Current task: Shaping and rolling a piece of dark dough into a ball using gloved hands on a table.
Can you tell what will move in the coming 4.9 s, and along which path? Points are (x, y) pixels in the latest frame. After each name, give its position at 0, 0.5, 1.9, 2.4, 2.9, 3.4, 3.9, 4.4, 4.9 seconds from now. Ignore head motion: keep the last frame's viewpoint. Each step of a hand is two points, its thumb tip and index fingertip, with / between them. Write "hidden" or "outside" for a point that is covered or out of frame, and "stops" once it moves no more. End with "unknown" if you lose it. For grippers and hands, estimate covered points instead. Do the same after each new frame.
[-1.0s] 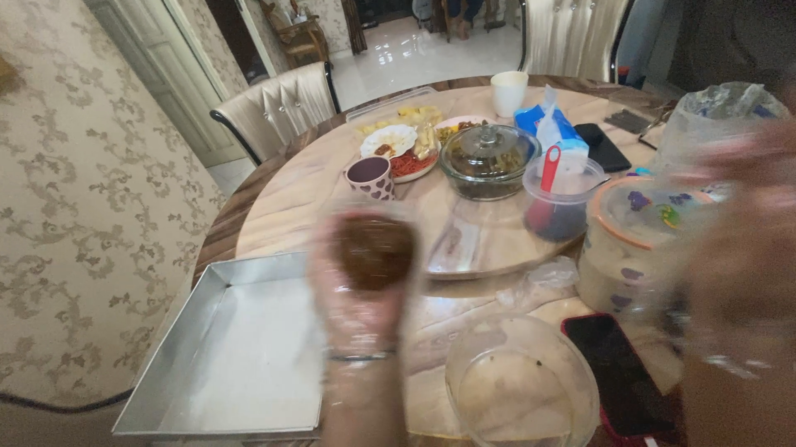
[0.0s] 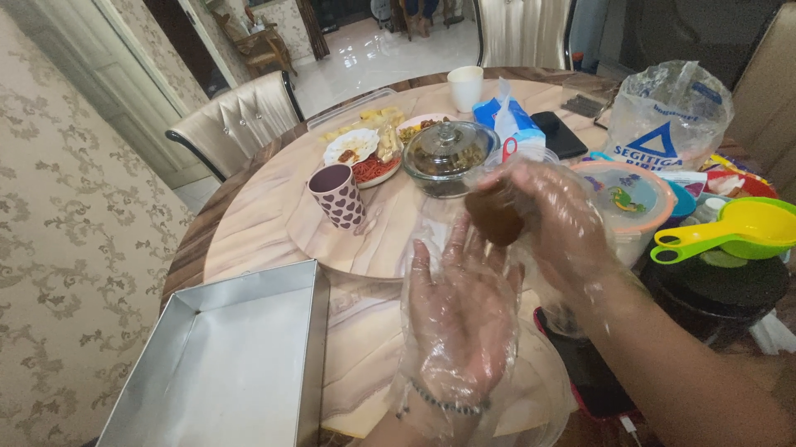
dark brown dough: (496, 212) (478, 295) (465, 252) (359, 286) (370, 295) stops
left hand: (419, 239)/(465, 211) (416, 246)/(469, 218) (407, 240)/(451, 222) (334, 263)/(349, 260) (346, 268)/(358, 270) stops
right hand: (511, 175)/(487, 190) (441, 300)/(436, 294) (522, 214)/(486, 204) (703, 359)/(629, 339) (637, 343)/(611, 327) (643, 337)/(642, 347) (616, 341)/(618, 352) (603, 347)/(615, 354) (614, 349)/(620, 354)

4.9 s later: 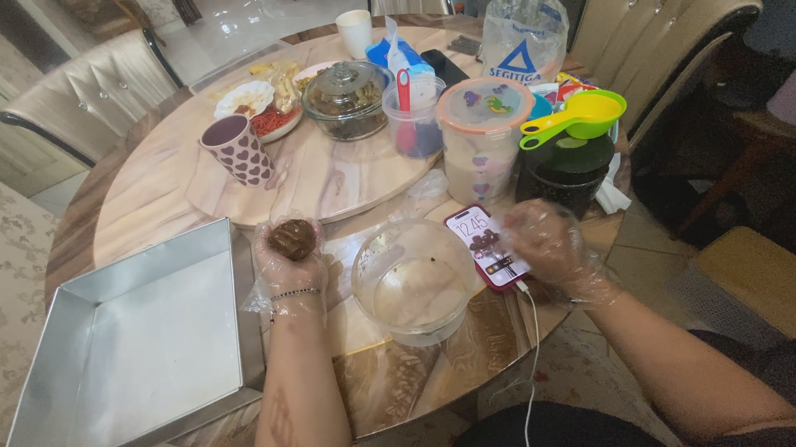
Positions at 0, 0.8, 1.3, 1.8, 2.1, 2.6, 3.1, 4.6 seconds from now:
right hand: (505, 232)/(510, 237) (500, 226)/(506, 229) (506, 224)/(508, 217) (503, 227)/(506, 220) (499, 234)/(505, 236) (498, 232)/(501, 225) (496, 234)/(502, 233) (509, 227)/(513, 242)

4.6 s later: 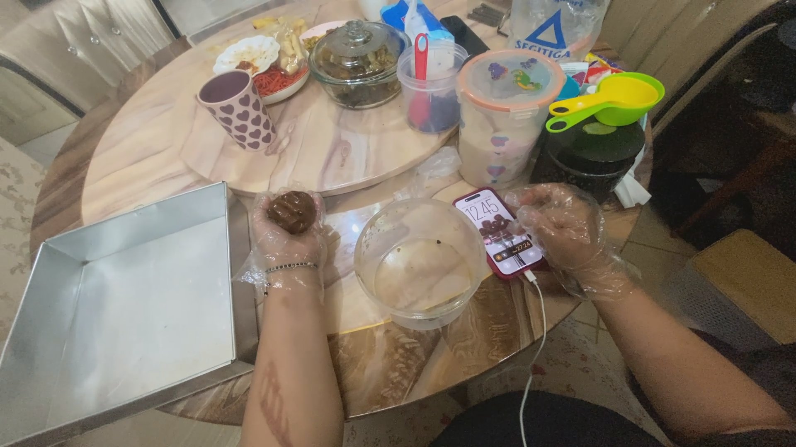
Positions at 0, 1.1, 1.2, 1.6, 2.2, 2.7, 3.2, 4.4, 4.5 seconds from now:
dark brown dough: (291, 211) (300, 191) (371, 159) (464, 112) (396, 152) (433, 154) (373, 129) (416, 162) (428, 169)
left hand: (263, 188)/(274, 197) (244, 176)/(282, 157) (286, 149)/(356, 121) (318, 114)/(396, 78) (366, 139)/(382, 123) (350, 132)/(383, 91) (334, 106)/(370, 83) (391, 129)/(408, 109) (377, 143)/(413, 109)
right hand: (524, 215)/(525, 231) (565, 187)/(544, 176) (554, 167)/(515, 120) (425, 103)/(425, 120) (423, 94)/(367, 92) (387, 132)/(382, 149) (440, 60)/(391, 46) (378, 162)/(368, 161) (383, 165)/(377, 166)

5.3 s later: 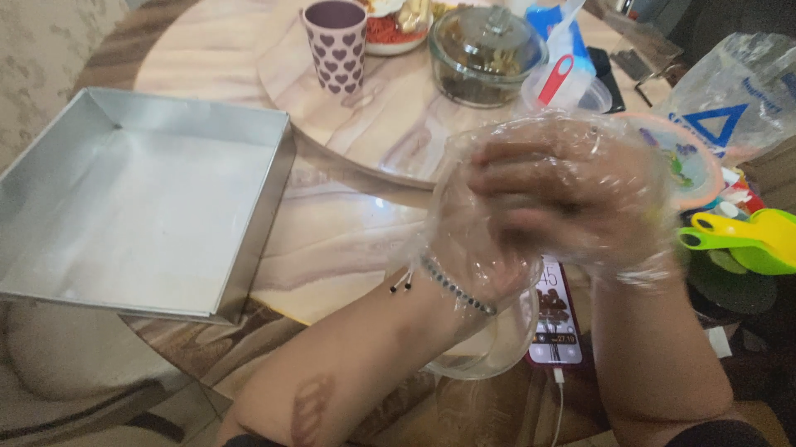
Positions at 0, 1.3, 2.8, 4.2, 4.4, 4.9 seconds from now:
dark brown dough: (529, 201) (566, 205) (584, 200) (491, 147) (476, 157) (530, 142)
left hand: (508, 184)/(510, 142) (505, 179)/(538, 167) (364, 104)/(394, 65) (391, 107)/(429, 68) (437, 74)/(474, 31) (501, 74)/(522, 67)
right hand: (527, 217)/(508, 198) (512, 185)/(526, 203) (699, 84)/(607, 151) (573, 131)/(495, 109) (496, 152)/(475, 114) (555, 121)/(544, 91)

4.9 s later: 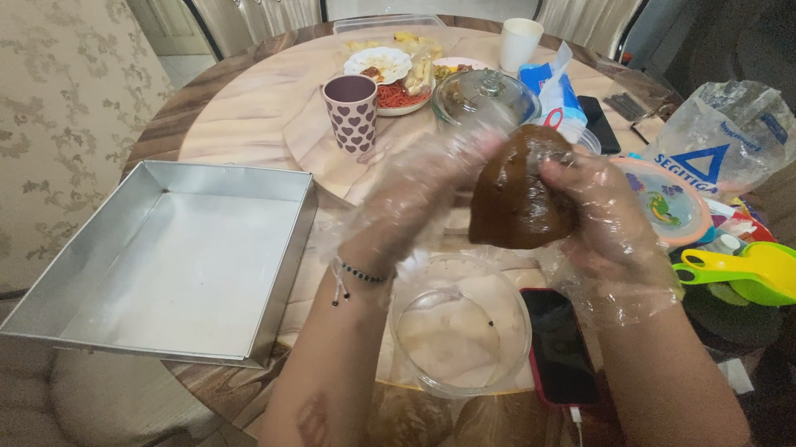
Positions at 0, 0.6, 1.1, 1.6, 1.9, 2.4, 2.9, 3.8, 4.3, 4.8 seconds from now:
dark brown dough: (522, 190) (528, 184) (524, 189) (523, 191) (521, 204) (529, 199) (544, 163) (475, 209) (468, 203) (535, 225)
left hand: (484, 145)/(505, 134) (509, 185)/(503, 160) (516, 175)/(503, 154) (515, 169)/(501, 152) (528, 174)/(515, 154) (451, 117)/(464, 86) (442, 153)/(489, 153) (433, 141)/(471, 159) (400, 154)/(459, 149) (451, 163)/(536, 149)
right hand: (541, 173)/(530, 147) (553, 164)/(530, 144) (537, 166)/(519, 156) (544, 174)/(525, 160) (535, 172)/(542, 191) (554, 167)/(553, 181) (582, 162)/(562, 150) (469, 265)/(458, 228) (514, 209)/(497, 163) (513, 194)/(512, 195)

